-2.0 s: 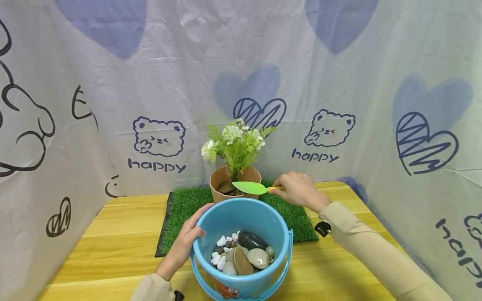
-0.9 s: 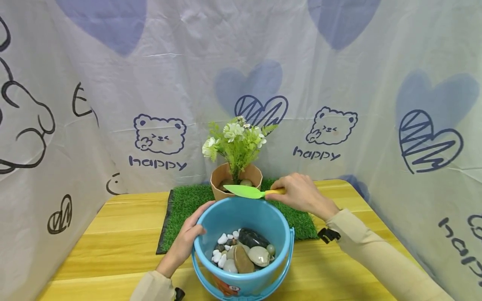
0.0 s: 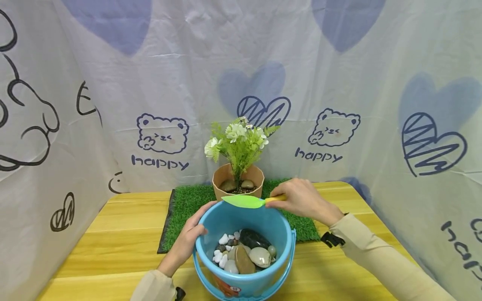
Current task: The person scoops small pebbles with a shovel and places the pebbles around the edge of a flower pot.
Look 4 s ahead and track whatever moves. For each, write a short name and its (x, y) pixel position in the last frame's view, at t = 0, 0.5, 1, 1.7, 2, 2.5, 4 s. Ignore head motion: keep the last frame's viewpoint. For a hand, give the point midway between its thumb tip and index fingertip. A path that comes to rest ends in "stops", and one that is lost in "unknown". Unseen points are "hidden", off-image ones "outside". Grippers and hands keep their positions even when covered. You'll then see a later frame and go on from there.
green toy shovel with yellow handle: (253, 202) (254, 213) (263, 232) (270, 258) (266, 257) (271, 257) (257, 228)
flat beige pebble: (261, 257) (261, 257) (261, 257) (261, 257) (261, 257) (256, 251) (237, 233)
right hand: (264, 201) (265, 210) (272, 224) (278, 240) (275, 240) (277, 239) (268, 218)

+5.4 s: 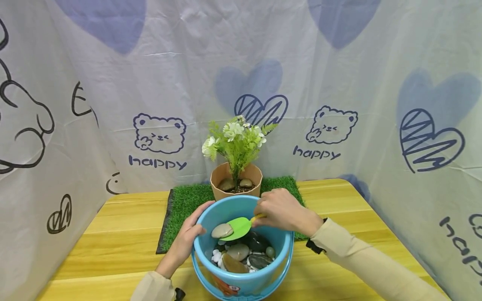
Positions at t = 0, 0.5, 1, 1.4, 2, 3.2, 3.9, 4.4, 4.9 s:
green toy shovel with yellow handle: (243, 226) (243, 228) (242, 228) (242, 228) (241, 224) (252, 213) (254, 187) (252, 185) (251, 180)
flat beige pebble: (222, 231) (221, 232) (220, 233) (219, 233) (217, 225) (229, 211) (235, 184) stops
right hand: (254, 221) (253, 222) (253, 224) (252, 223) (253, 219) (261, 210) (263, 187) (259, 183) (256, 179)

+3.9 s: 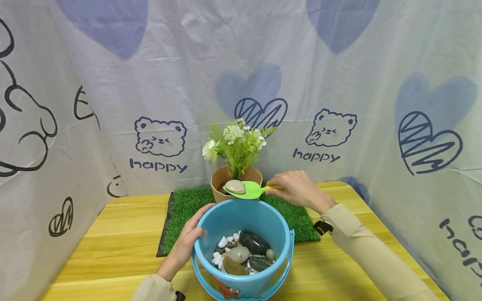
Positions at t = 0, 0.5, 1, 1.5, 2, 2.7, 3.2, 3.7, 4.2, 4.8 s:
green toy shovel with yellow handle: (255, 190) (252, 187) (251, 182) (248, 185) (249, 186) (252, 181) (251, 178) (249, 177) (246, 188) (241, 203)
right hand: (263, 190) (259, 185) (256, 182) (254, 180) (253, 181) (256, 175) (259, 175) (259, 178) (256, 190) (253, 202)

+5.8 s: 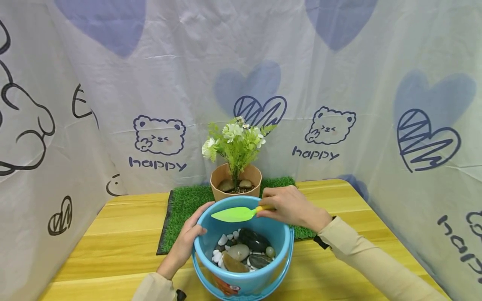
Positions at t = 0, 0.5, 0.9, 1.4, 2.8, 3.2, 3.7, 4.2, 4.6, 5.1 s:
green toy shovel with yellow handle: (242, 214) (249, 224) (257, 238) (258, 245) (239, 233) (239, 231) (242, 220) stops
rounded gray-beige pebble: (239, 252) (239, 252) (239, 252) (237, 251) (222, 235) (221, 233) (224, 222) (224, 220) stops
right hand: (257, 211) (266, 221) (271, 227) (270, 229) (251, 226) (251, 223) (254, 215) stops

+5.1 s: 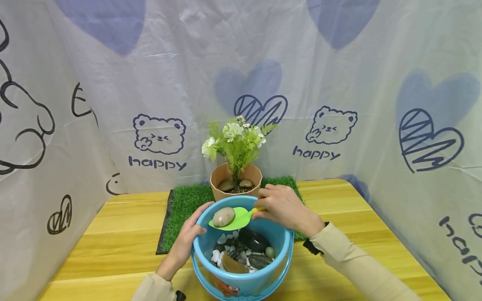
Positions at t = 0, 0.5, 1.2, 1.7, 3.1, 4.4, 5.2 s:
green toy shovel with yellow handle: (240, 217) (240, 218) (243, 216) (254, 198) (248, 182) (243, 181) (248, 179)
rounded gray-beige pebble: (224, 217) (222, 217) (226, 214) (238, 194) (234, 187) hidden hidden
right hand: (253, 212) (252, 213) (255, 210) (265, 196) (254, 180) (250, 177) (255, 173)

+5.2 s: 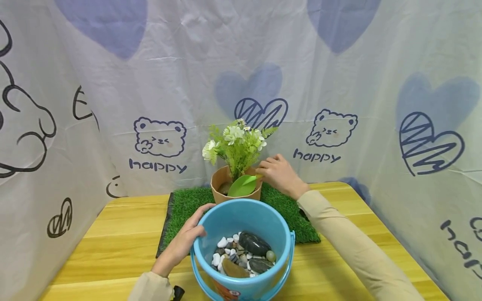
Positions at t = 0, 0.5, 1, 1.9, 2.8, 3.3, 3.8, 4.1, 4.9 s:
green toy shovel with yellow handle: (249, 182) (247, 177) (246, 178) (247, 185) (251, 199) (251, 207) (252, 211) (255, 213) (259, 227)
right hand: (255, 176) (258, 175) (258, 178) (259, 190) (260, 202) (260, 210) (261, 211) (264, 213) (272, 225)

